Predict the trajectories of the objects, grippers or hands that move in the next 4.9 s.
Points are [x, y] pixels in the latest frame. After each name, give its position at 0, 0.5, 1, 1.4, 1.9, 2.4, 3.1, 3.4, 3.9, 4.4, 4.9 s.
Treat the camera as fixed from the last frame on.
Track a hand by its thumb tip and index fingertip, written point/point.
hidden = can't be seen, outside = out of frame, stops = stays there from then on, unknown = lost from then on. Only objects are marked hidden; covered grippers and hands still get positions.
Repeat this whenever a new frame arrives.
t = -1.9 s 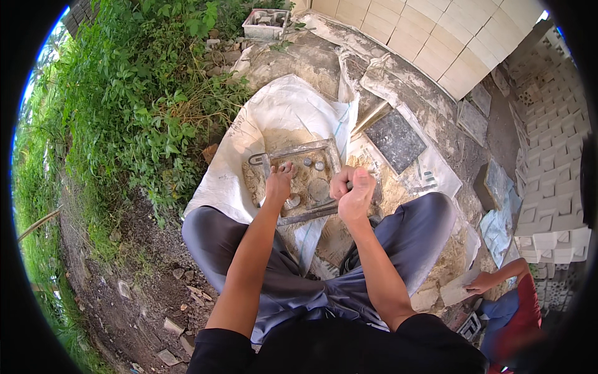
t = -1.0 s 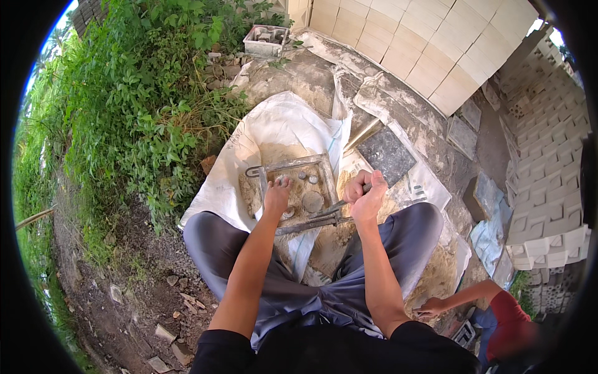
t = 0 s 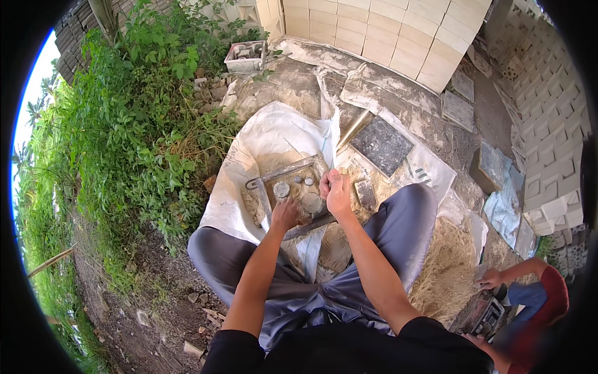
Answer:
metal tamper bar with flat rectangular head: [328, 194] [338, 188] [329, 194] [323, 197] [319, 196] [323, 196] [325, 194] [329, 191] [339, 179] [348, 158] [351, 159]
left hand: [301, 217]/[296, 204] [306, 210]/[303, 204] [295, 195]/[291, 185] [288, 226]/[286, 209] [283, 205]/[287, 199] [286, 216]/[287, 203] [290, 205]/[269, 189] [292, 201]/[270, 188] [339, 211]/[333, 202] [366, 171]/[358, 169] [346, 150]/[350, 158]
right hand: [336, 168]/[329, 192] [345, 168]/[337, 191] [340, 166]/[331, 189] [333, 165]/[325, 188] [320, 167]/[315, 189] [329, 163]/[321, 186] [331, 166]/[325, 189] [336, 162]/[327, 186] [353, 132]/[346, 158] [331, 129]/[344, 147] [404, 190]/[406, 191]

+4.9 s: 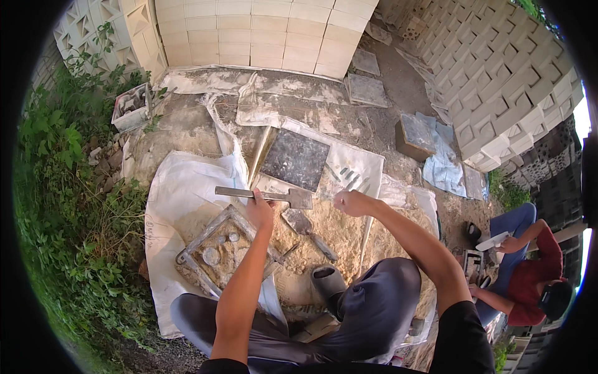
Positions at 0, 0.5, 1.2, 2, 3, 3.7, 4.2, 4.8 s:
square-bladed trowel: [307, 232] [305, 230] [333, 247] [340, 219] [328, 221] [335, 219] stops
left hand: [256, 188]/[264, 193] [262, 192]/[268, 194] [279, 245]/[268, 233] [305, 250]/[300, 241] [305, 261]/[287, 247] [304, 242]/[293, 227] [307, 255]/[299, 237] [306, 239]/[302, 233]
right hand: [334, 206]/[337, 204] [309, 243]/[314, 233] [337, 260]/[338, 255] [339, 232]/[345, 227] [326, 236]/[331, 230] [319, 253]/[318, 236] [349, 233]/[350, 231] [333, 236]/[339, 226]

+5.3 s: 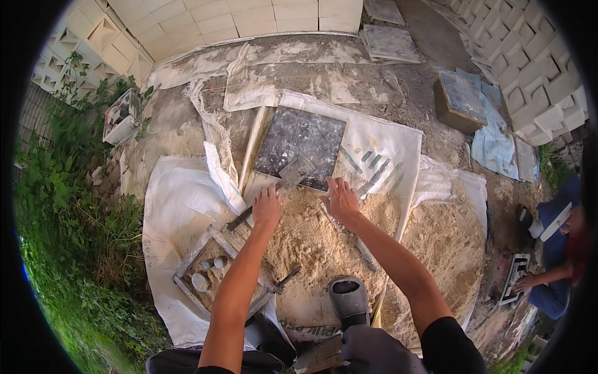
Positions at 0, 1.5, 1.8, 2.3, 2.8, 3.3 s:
metal tamper bar with flat rectangular head: [267, 196] [251, 172] stops
square-bladed trowel: [356, 239] [356, 239] [356, 239] [356, 239] [356, 239] [370, 201]
left hand: [278, 199]/[272, 187] [315, 222]/[315, 216] [313, 189]/[311, 186] [302, 225]/[303, 216] [316, 177]/[307, 156] [309, 172]/[302, 161]
right hand: [325, 196]/[331, 180] [324, 227]/[322, 217] [324, 194]/[325, 185] [316, 220]/[313, 211] [342, 198]/[349, 186] [371, 229]/[380, 224]

